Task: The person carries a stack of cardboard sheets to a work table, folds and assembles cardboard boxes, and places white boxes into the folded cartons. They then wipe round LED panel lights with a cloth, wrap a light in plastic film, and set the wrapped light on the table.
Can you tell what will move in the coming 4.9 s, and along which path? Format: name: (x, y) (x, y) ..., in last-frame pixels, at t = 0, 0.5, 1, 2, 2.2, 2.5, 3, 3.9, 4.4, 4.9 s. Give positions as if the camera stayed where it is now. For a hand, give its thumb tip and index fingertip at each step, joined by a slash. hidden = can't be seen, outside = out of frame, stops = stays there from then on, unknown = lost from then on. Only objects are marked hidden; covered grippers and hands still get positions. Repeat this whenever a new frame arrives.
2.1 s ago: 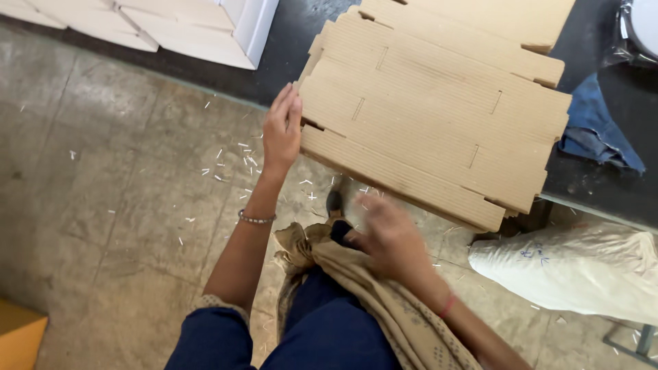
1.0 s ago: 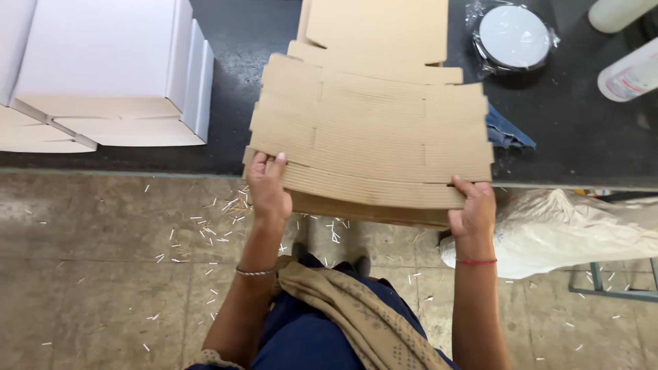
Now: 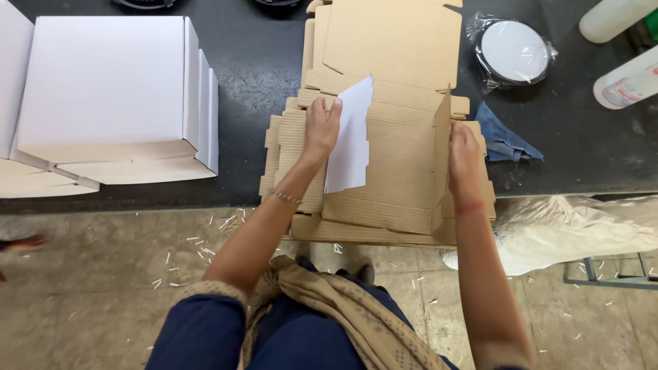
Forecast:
white and brown folding cardboard box: (391, 139) (382, 133) (380, 137) (380, 155) (381, 152) (378, 151) (387, 150) (382, 157) stops
left hand: (339, 96)/(327, 100) (344, 109)/(343, 81) (366, 101)/(365, 96) (351, 255)/(351, 226) (347, 227)/(353, 201) (320, 210)/(334, 174) (288, 95)/(303, 94) (316, 96)/(325, 98) (330, 126)/(324, 107) (336, 125)/(323, 108)
right hand: (455, 126)/(441, 127) (424, 114)/(442, 95) (401, 109)/(406, 101) (387, 256)/(398, 235) (387, 249)/(394, 231) (368, 243)/(370, 214) (400, 215)/(390, 212) (393, 225)/(382, 220) (366, 225)/(344, 214) (361, 228)/(342, 197)

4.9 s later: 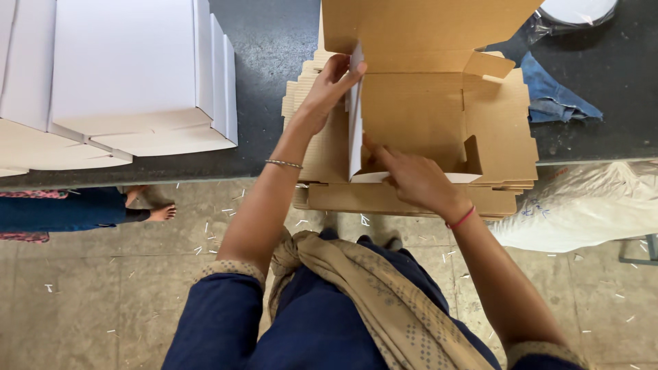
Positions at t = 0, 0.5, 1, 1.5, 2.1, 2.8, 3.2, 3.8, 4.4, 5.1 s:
white and brown folding cardboard box: (411, 106) (418, 107) (417, 106) (436, 87) (429, 95) (429, 96) (413, 90) (400, 101) (408, 90) (393, 87)
left hand: (363, 70)/(349, 57) (380, 78)/(352, 54) (361, 88)/(341, 40) (382, 149)/(378, 120) (387, 153)/(383, 141) (379, 152)/(377, 136) (340, 110)/(348, 111) (430, 166)/(432, 159) (380, 166)/(385, 149) (427, 200)/(404, 150)
right hand: (390, 182)/(370, 150) (385, 181)/(378, 155) (354, 165)/(379, 141) (411, 171)/(412, 142) (396, 161)/(410, 162) (391, 162)/(410, 165) (438, 144)/(449, 129) (490, 130)/(499, 112) (492, 133)/(477, 127) (480, 166)/(449, 116)

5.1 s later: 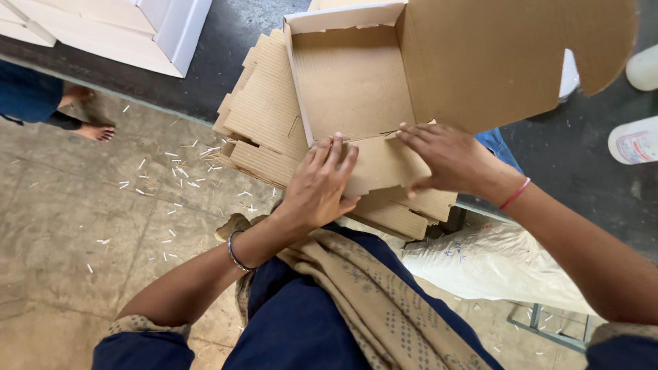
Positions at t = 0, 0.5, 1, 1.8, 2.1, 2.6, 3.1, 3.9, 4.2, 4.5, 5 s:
white and brown folding cardboard box: (360, 80) (358, 73) (356, 68) (355, 73) (364, 66) (368, 79) (363, 85) (363, 87) (365, 81) (367, 83) (368, 92)
round LED light wrapped in plastic: (569, 74) (569, 74) (569, 74) (569, 74) (569, 74) (557, 61) (573, 70) (363, 102) (359, 96) (359, 105) (359, 105)
left hand: (354, 199)/(349, 143) (352, 131)/(343, 125) (352, 134)/(355, 126) (362, 138)/(339, 136) (370, 148)/(370, 110) (356, 146)/(364, 148) (361, 160)/(365, 144) (311, 26)/(313, 28) (331, 34)/(311, 28) outside (333, 13)/outside
right hand: (412, 186)/(401, 129) (425, 123)/(403, 117) (389, 131)/(383, 106) (360, 139)/(377, 128) (393, 119)/(407, 93) (510, 68)/(525, 49) (603, 75)/(596, 71) (415, 69)/(414, 62) (416, 60)/(416, 56) (494, 25)/(525, 21) (455, 67)/(474, 36)

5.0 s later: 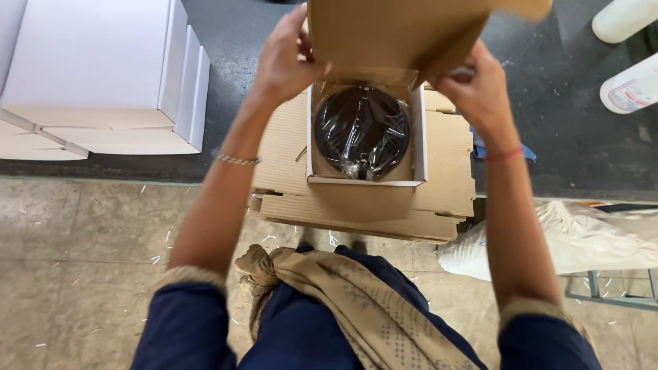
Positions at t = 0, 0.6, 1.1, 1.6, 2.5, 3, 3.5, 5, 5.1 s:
white and brown folding cardboard box: (368, 118) (369, 133) (369, 125) (385, 52) (388, 46) (393, 43) (385, 51) (382, 61) (382, 61)
left hand: (320, 62)/(320, 15) (319, 192)/(318, 130) (324, 176)/(321, 130) (334, 11)/outside outside outside outside (275, 138)/(221, 75) (344, 107)/(314, 28)
right hand: (439, 76)/(448, 47) (415, 204)/(419, 142) (422, 179)/(427, 132) (468, 19)/(488, 2) outside (489, 13)/outside (479, 36)/(489, 7) (417, 117)/(430, 111) (418, 122)/(426, 124)

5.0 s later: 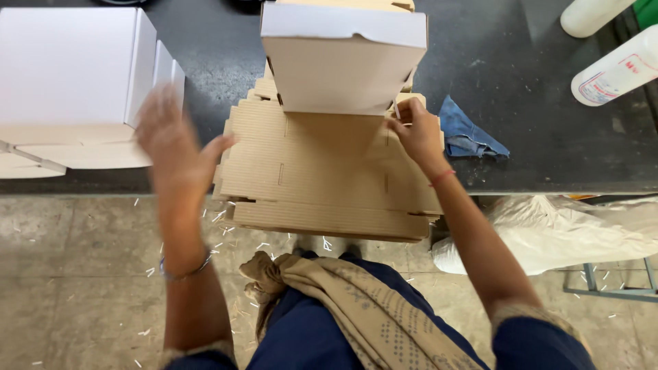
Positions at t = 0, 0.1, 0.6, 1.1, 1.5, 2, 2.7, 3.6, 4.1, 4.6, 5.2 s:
white and brown folding cardboard box: (344, 60) (344, 60) (341, 61) (340, 52) (353, 53) (118, 20) (101, 49) (84, 56) (78, 62) (57, 51) (57, 51)
left hand: (243, 140)/(183, 80) (305, 105)/(266, 29) (371, 32)/outside (366, 55)/outside (362, 66)/(382, 20) (85, 77)/(102, 43) (121, 111)/(19, 90) (87, 119)/(31, 132) (69, 119)/(21, 130) (108, 157)/(90, 158) (231, 184)/(219, 170)
right hand: (388, 114)/(401, 107) (390, 118)/(399, 120) (404, 82)/(415, 87) (395, 66)/(406, 79) (395, 186)/(389, 193) (307, 128)/(306, 136) outside outside outside (196, 24)/(185, 16) (422, 211)/(451, 201)

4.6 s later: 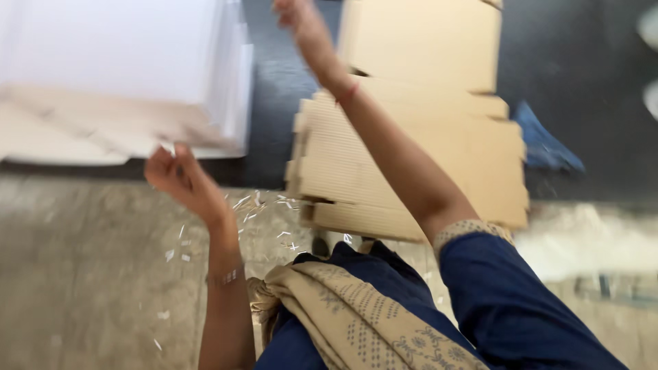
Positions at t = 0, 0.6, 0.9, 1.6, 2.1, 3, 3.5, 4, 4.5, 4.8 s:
stack of flat cardboard sheets: (411, 128) (395, 135) (411, 131) (407, 120) (375, 129) (360, 141) (360, 141) (360, 141) (358, 142) (365, 129)
round black LED panel light: outside outside outside outside outside outside outside outside (516, 17) (556, 57)
round black LED panel light: outside outside outside outside outside outside outside outside (516, 18) (537, 37)
left hand: (184, 146)/(162, 146) (301, 179)/(284, 163) (316, 188)/(294, 171) (323, 173)/(284, 160) (278, 179)/(263, 170) unknown
right hand: (284, 6)/outside (494, 217)/(522, 209) (511, 202)/(531, 192) (508, 192)/(512, 178) (504, 191)/(503, 182) outside outside outside (545, 36)/(543, 30) (590, 81)/(586, 75)

